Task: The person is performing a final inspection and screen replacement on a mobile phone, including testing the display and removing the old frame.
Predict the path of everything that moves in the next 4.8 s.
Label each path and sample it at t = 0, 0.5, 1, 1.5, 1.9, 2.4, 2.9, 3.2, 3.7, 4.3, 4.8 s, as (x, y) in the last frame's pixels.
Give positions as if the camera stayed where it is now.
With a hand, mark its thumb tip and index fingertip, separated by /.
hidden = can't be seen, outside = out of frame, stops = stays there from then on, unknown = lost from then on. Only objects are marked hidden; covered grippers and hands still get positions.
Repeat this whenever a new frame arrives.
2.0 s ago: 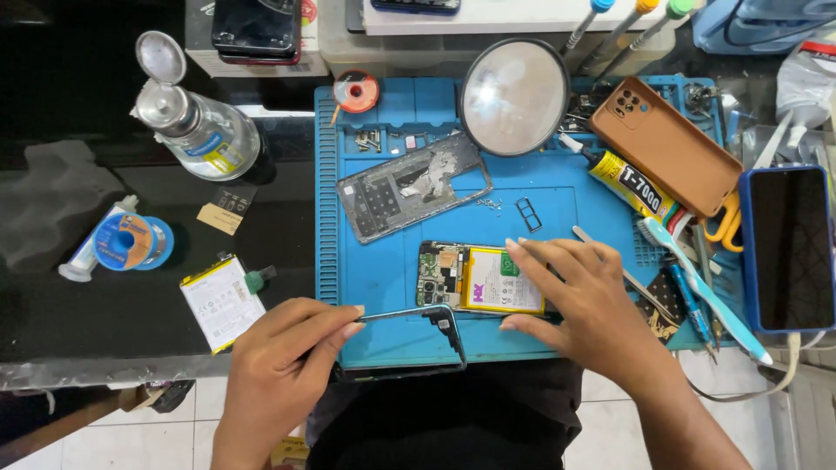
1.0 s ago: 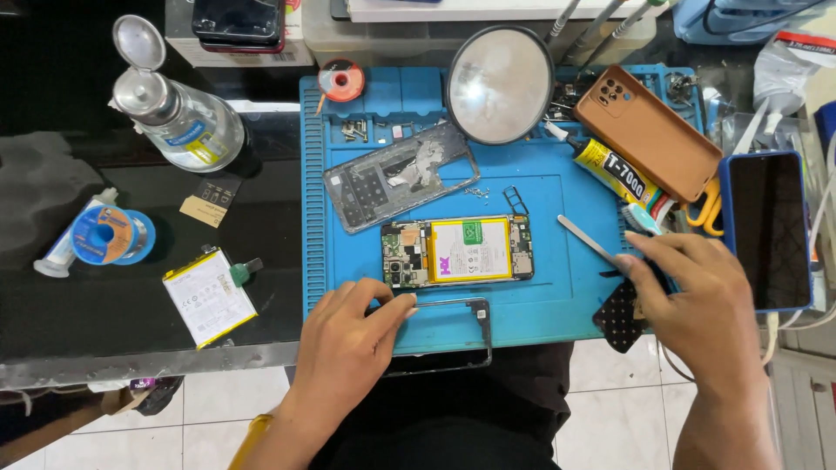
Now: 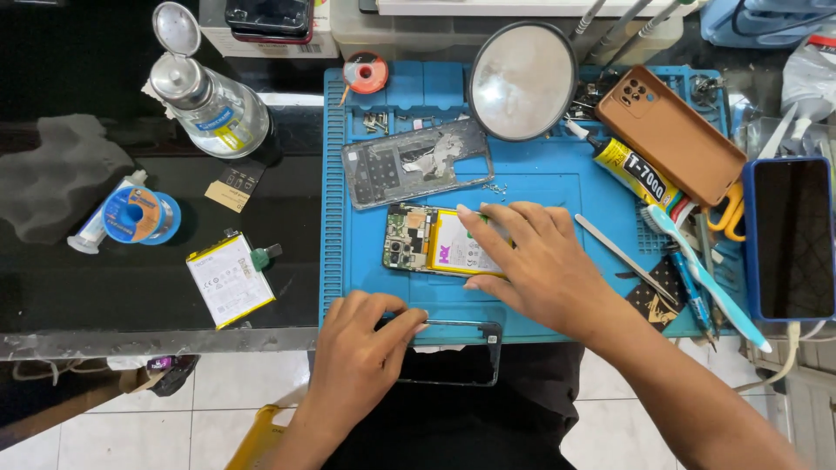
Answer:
black phone midframe: (426, 350) (430, 355) (434, 336) (459, 318) (463, 311) (463, 309) (458, 311) (457, 310) (456, 311) (454, 318) (452, 327)
opened phone with battery: (455, 242) (434, 231) stops
black SIM tray: (540, 213) (544, 228) (548, 241) stops
metal tweezers: (627, 261) (627, 261) (627, 261) (627, 261) (625, 259) (624, 256) (719, 240) (640, 267) (602, 279) (615, 288) (563, 328)
left hand: (419, 325)/(422, 314) (417, 326)/(423, 318) (422, 312)/(427, 300) (453, 294)/(455, 286) (458, 280)/(459, 275) (459, 287)/(453, 276) (433, 352)/(423, 290) (432, 348)/(426, 296) (430, 347)/(429, 301) (427, 357)/(425, 307) (402, 345)/(408, 293)
right hand: (471, 283)/(466, 212) (499, 247)/(495, 195) (555, 230)/(556, 226) (501, 275)/(509, 225) (512, 264)/(522, 214) (627, 270)/(634, 247) (679, 261)/(682, 261) (597, 288)/(607, 253) (567, 290)/(583, 289) (585, 295)/(593, 293) (526, 333)/(521, 336)

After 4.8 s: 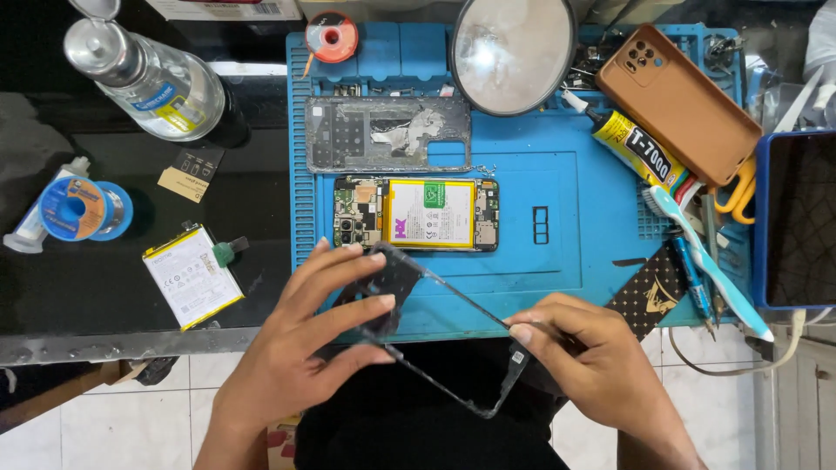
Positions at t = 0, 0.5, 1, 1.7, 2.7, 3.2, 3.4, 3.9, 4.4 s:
black phone midframe: (438, 329) (426, 314) (445, 360) (446, 336) (416, 256) (429, 268) (429, 265) (432, 256) (458, 253)
metal tweezers: (559, 336) (498, 348) (527, 386) (535, 368) (561, 358) (547, 376) (559, 375) (556, 371) (565, 377)
left hand: (382, 353)/(386, 297) (410, 338)/(410, 303) (483, 445)/(494, 404) (350, 387)/(403, 278) (462, 319)/(423, 252) (471, 352)/(444, 294) (483, 349)/(486, 322) (475, 341)/(481, 323) (478, 348)/(486, 322)
right hand: (519, 331)/(513, 333) (467, 337)/(472, 302) (504, 369)/(503, 355) (511, 339)/(514, 312) (513, 339)/(522, 337) (502, 348)/(518, 356) (512, 346)/(532, 354) (510, 346)/(529, 356) (521, 348)/(543, 359)

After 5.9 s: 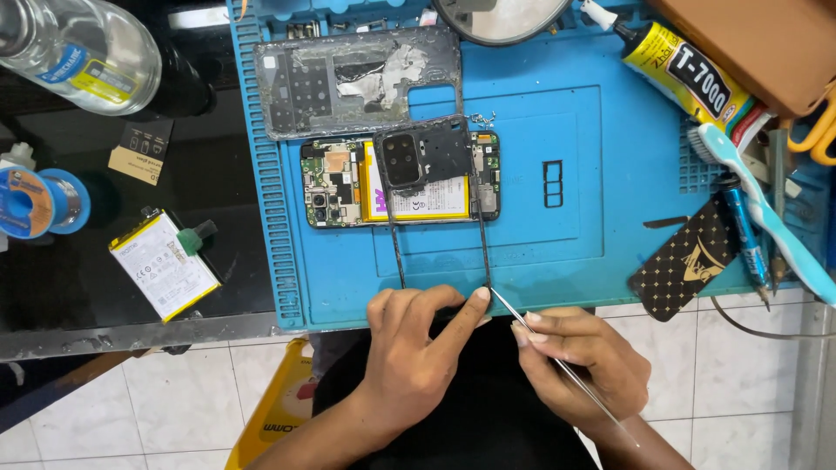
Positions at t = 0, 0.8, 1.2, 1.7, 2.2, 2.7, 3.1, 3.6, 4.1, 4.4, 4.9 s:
black phone midframe: (436, 222) (538, 227) (747, 206) (772, 231) (755, 229) (668, 240) (449, 260) (438, 235) stops
opened phone with battery: (400, 179) (400, 179) (395, 186) (394, 194) (326, 251) (312, 249) (304, 239) stops
metal tweezers: (564, 367) (657, 331) (770, 274) (801, 298) (792, 291) (758, 340) (586, 326) (620, 323) (609, 349) (595, 353) (583, 348)
left hand: (470, 313)/(481, 291) (547, 391)/(549, 366) (437, 248)/(427, 143) (416, 249)/(426, 144) (363, 266)/(373, 264) (323, 287)/(350, 284) (421, 413)/(449, 364) (473, 338)/(486, 321) (485, 328)/(505, 295) (484, 329)/(504, 296) (488, 336)/(506, 297)
right hand: (515, 332)/(536, 345) (588, 288)/(604, 226) (797, 278)/(813, 219) (834, 305)/outside (823, 302)/outside (713, 301)/(732, 242) (512, 284)/(510, 238) (559, 271)/(559, 236) (546, 302)/(567, 313) (537, 309)/(555, 320) (530, 310)/(553, 328)

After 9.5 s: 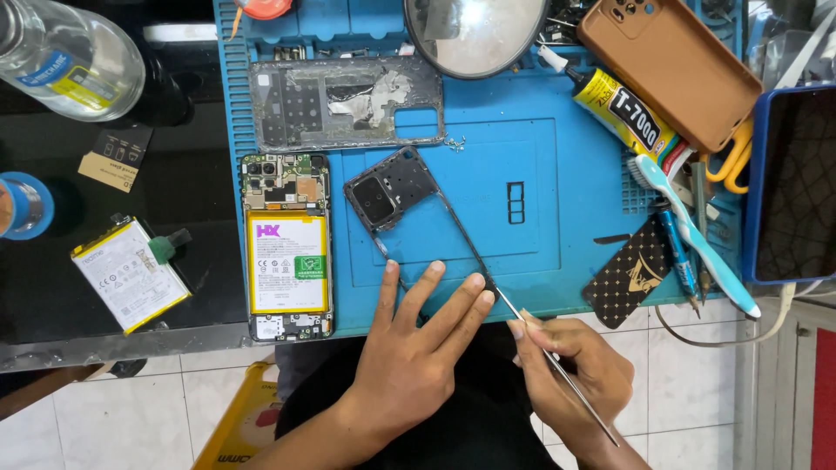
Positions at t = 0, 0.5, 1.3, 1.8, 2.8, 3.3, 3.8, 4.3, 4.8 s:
metal tweezers: (558, 367) (552, 362) (549, 361) (552, 363) (562, 374) (557, 381) (556, 374) (543, 352) (543, 351)
left hand: (457, 331)/(491, 295) (453, 328)/(491, 295) (454, 329)/(492, 296) (453, 331)/(493, 296) (452, 329)/(493, 296) (451, 330)/(493, 296) (453, 330)/(494, 295) (454, 329)/(492, 296) (423, 448)/(437, 426)
right hand: (515, 323)/(529, 337) (508, 318)/(527, 332) (503, 320)/(522, 333) (506, 320)/(526, 334) (516, 331)/(534, 344) (512, 330)/(535, 352) (511, 324)/(530, 342) (502, 310)/(518, 321) (502, 308)/(524, 325)

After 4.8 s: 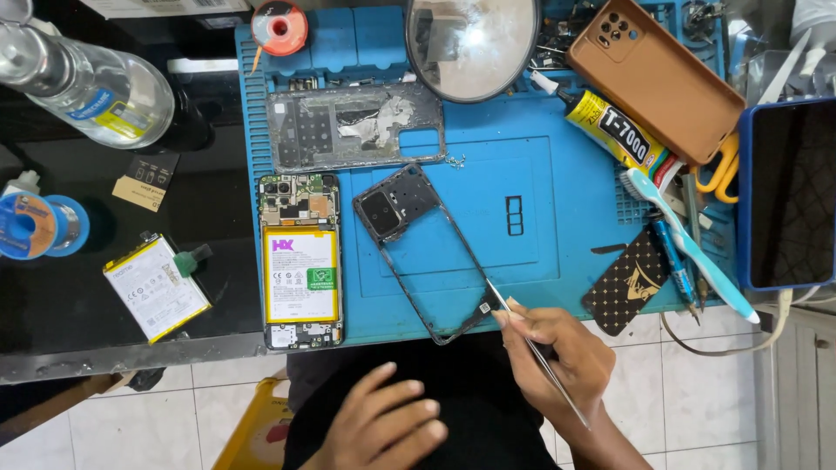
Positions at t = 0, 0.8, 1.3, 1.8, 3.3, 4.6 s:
black phone midframe: (426, 253) (427, 248) (424, 249) (426, 249) (444, 277) (438, 263)
metal tweezers: (538, 354) (547, 350) (554, 348) (551, 342) (557, 404) (563, 336)
left hand: (425, 451)/(438, 429) (489, 350)/(495, 319) (488, 347)/(495, 318) (479, 352)/(493, 318) (474, 395)/(483, 380) (472, 358)/(486, 324)
right hand: (499, 314)/(519, 330) (503, 313)/(519, 322) (515, 309)/(526, 309) (544, 311)/(501, 288) (506, 358)/(509, 307) (505, 305)/(522, 309)

